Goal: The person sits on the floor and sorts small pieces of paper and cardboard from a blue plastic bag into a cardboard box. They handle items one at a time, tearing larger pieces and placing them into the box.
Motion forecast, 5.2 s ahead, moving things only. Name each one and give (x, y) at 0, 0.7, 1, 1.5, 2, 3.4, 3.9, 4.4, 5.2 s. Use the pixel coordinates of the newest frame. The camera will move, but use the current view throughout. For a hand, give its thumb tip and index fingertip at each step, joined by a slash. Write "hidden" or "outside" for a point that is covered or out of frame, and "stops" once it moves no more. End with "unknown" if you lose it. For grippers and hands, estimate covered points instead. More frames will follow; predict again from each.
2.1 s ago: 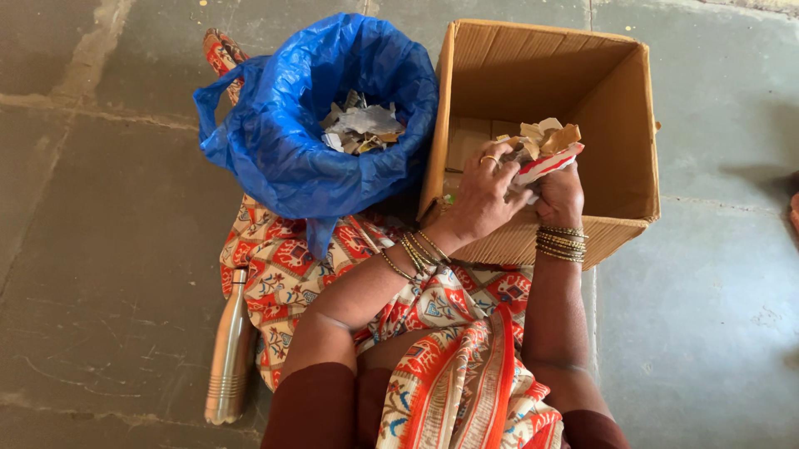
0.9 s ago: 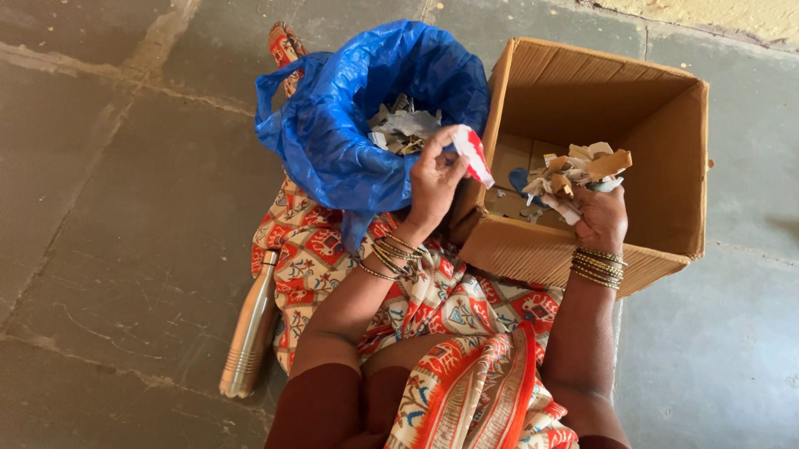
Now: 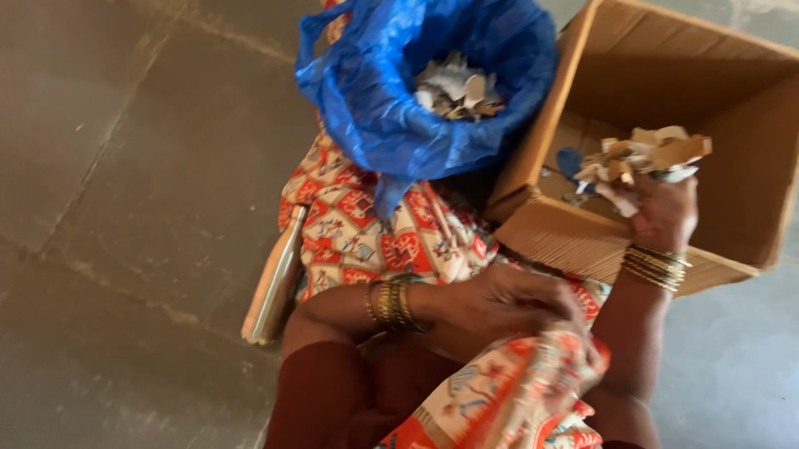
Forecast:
bunch of torn paper and cardboard scraps: (643, 160) (638, 164) (638, 165) (642, 169) (636, 161) (673, 177) (664, 176) (658, 174) (658, 168)
small white and yellow carton scrap: hidden hidden hidden hidden hidden (586, 127) (584, 133) (538, 132) (464, 121)
left hand: (550, 334)/(566, 340) (610, 406)/(624, 413) (583, 384)/(594, 392) (508, 248)/(493, 267) (579, 202)/(576, 195) (576, 128)/(577, 131) (573, 126)/(575, 132) (534, 121)/(534, 117) (558, 163)/(564, 152)
right hand: (636, 160)/(652, 144) (637, 170)/(656, 150) (632, 169)/(651, 148) (633, 173)/(651, 150) (622, 169)/(632, 146) (658, 185)/(676, 161) (648, 184)/(665, 163) (648, 185)/(668, 164) (651, 174)/(666, 153)

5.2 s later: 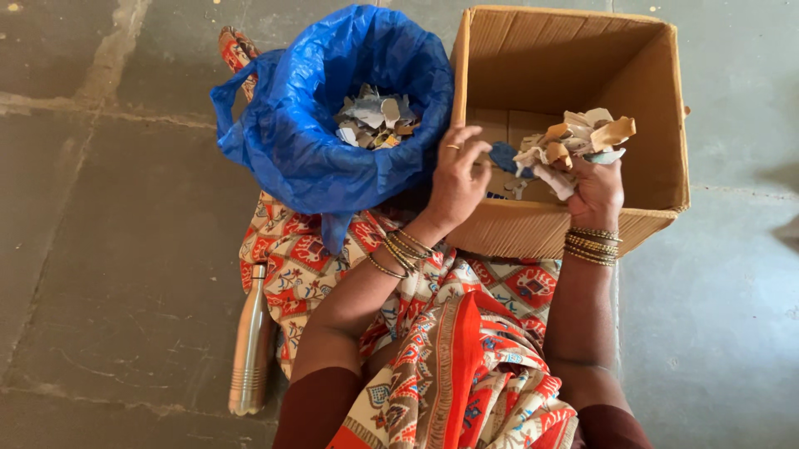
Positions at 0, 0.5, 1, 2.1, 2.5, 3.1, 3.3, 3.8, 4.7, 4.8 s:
white paper scrap: hidden hidden (523, 161) (455, 144) (429, 134) (393, 124) hidden hidden hidden hidden
brown cardboard strip: hidden hidden hidden hidden hidden hidden hidden (517, 148) (513, 116) (507, 121)
left hand: (484, 160)/(486, 149) (512, 169)/(501, 168) (522, 169)/(511, 166) (444, 156)/(452, 150) (429, 149)/(431, 132) (390, 138)/(391, 118) (416, 133)/(418, 113) (501, 142)/(499, 129) (478, 132)/(480, 129) (471, 132)/(473, 129)
right hand: (569, 150)/(578, 128) (554, 157)/(564, 131) (551, 154)/(563, 136) (567, 157)/(585, 134) (566, 158)/(582, 136) (563, 159)/(579, 135) (559, 160)/(573, 137) (555, 158)/(571, 133) (561, 156)/(576, 131) (560, 154)/(577, 131)

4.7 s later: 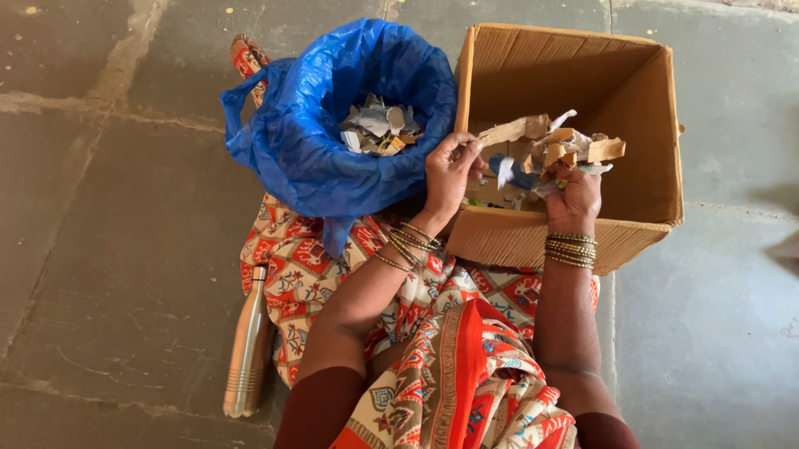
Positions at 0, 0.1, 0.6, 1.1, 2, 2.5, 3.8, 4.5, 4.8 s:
brown cardboard strip: (513, 130) (507, 134) (479, 131) (431, 122) (401, 140) stops
green and white wrapper scrap: hidden hidden hidden hidden hidden (521, 166) (484, 148) (404, 121) (370, 130)
left hand: (479, 144)/(481, 141) (472, 144)/(474, 142) (449, 158)/(447, 150) (406, 144)/(402, 138) (519, 177)/(506, 174) (503, 177)/(497, 178) (475, 158)/(463, 127) (424, 147)/(409, 121) (396, 129)/(377, 98)
right hand: (559, 170)/(574, 146) (558, 169)/(575, 147) (559, 169)/(572, 146) (557, 168)/(573, 147) (552, 169)/(567, 143) (556, 167)/(569, 145) (548, 164)/(555, 138) stops

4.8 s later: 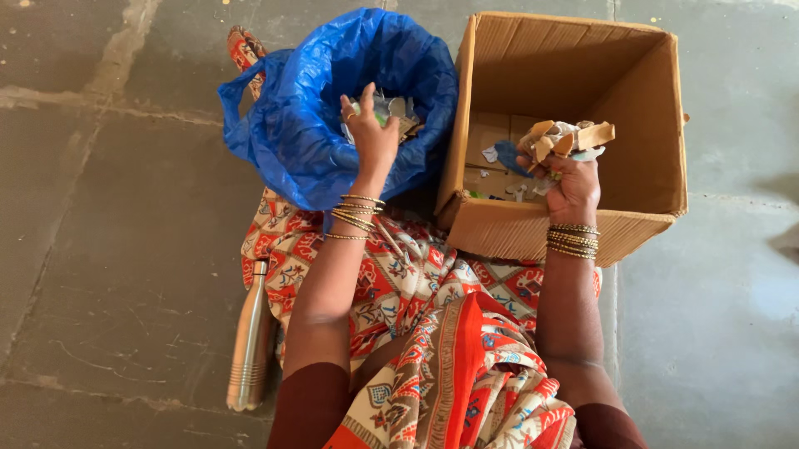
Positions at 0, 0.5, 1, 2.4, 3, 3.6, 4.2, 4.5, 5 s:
red scrap with white edge: hidden hidden (505, 140) (432, 114) hidden hidden hidden hidden hidden
red and yellow printed carton piece: hidden hidden hidden hidden (524, 147) (501, 144) (470, 136) (462, 138) (442, 142)
small tan cardboard piece: hidden hidden hidden (595, 131) (573, 129) (585, 130) stops
left hand: (392, 116)/(372, 84) (511, 155)/(498, 151) (487, 147)/(481, 146) (428, 134)/(423, 126) (508, 159)/(497, 148) (484, 145)/(486, 138) (458, 154)/(455, 145) (450, 154)/(447, 141) (431, 151)/(432, 131)
right hand: (546, 158)/(553, 128) (536, 160)/(546, 131) (544, 148)/(555, 132) (542, 149)/(554, 135) (526, 160)/(537, 142) (535, 154)/(542, 144) stops

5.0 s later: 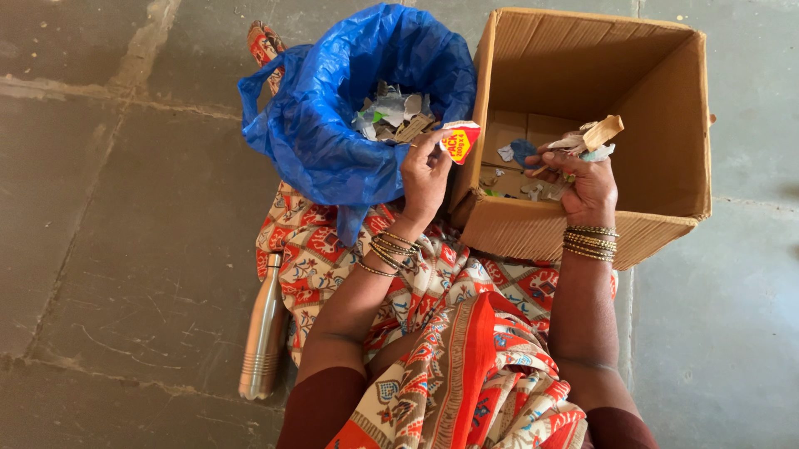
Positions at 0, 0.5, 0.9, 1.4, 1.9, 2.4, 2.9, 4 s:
bunch of torn paper and cardboard scraps: (584, 141) (580, 140) (575, 140) (576, 144) (572, 144) (565, 145) (563, 151) (556, 158)
red and yellow printed carton piece: (458, 141) (431, 110) (410, 85) stops
small pale paper scrap: hidden hidden (550, 147) (497, 115) hidden hidden hidden hidden
small tan cardboard piece: (602, 131) (597, 131) (588, 130) (587, 128) (579, 131) (570, 138) (565, 132) (529, 144)
left hand: (447, 150)/(449, 130) (418, 129)/(408, 97) (533, 153)/(520, 142) (475, 128)/(469, 128) (498, 135)/(495, 104) (553, 127)/(555, 121) (557, 134)/(558, 126) (529, 149)/(517, 139)
right hand: (550, 156)/(562, 141) (547, 157)/(559, 139) (542, 159)/(553, 137) (544, 161)/(555, 143) (540, 161)/(550, 143) (535, 168)/(543, 148) (535, 167)/(544, 140) (526, 171)/(534, 147)

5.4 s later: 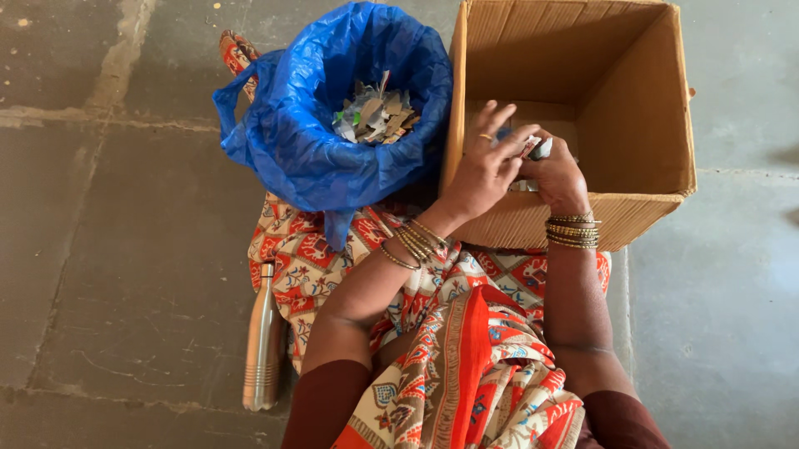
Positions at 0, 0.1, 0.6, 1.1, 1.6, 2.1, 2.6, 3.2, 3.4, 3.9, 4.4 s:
bunch of torn paper and cardboard scraps: (534, 147) (537, 149) (514, 152) (520, 153) (524, 151) (522, 154) (517, 156) (517, 151) (517, 151) (510, 149) (501, 161)
crumpled pale blue-green paper strip: (542, 148) (542, 149) (525, 137) (495, 118) (435, 90) (410, 97) stops
red, white and green wrapper strip: hidden hidden hidden hidden hidden hidden hidden (489, 116) (482, 118) (431, 118) (380, 117)
left hand: (518, 160)/(532, 131) (529, 155)/(553, 127) (517, 125)/(519, 123) (461, 104)/(465, 105) (413, 103)/(401, 88) (505, 159)/(520, 143) (507, 153)/(509, 150) (471, 123)/(472, 120) (465, 124)/(467, 122) (454, 133)/(451, 121) (488, 161)/(497, 142)

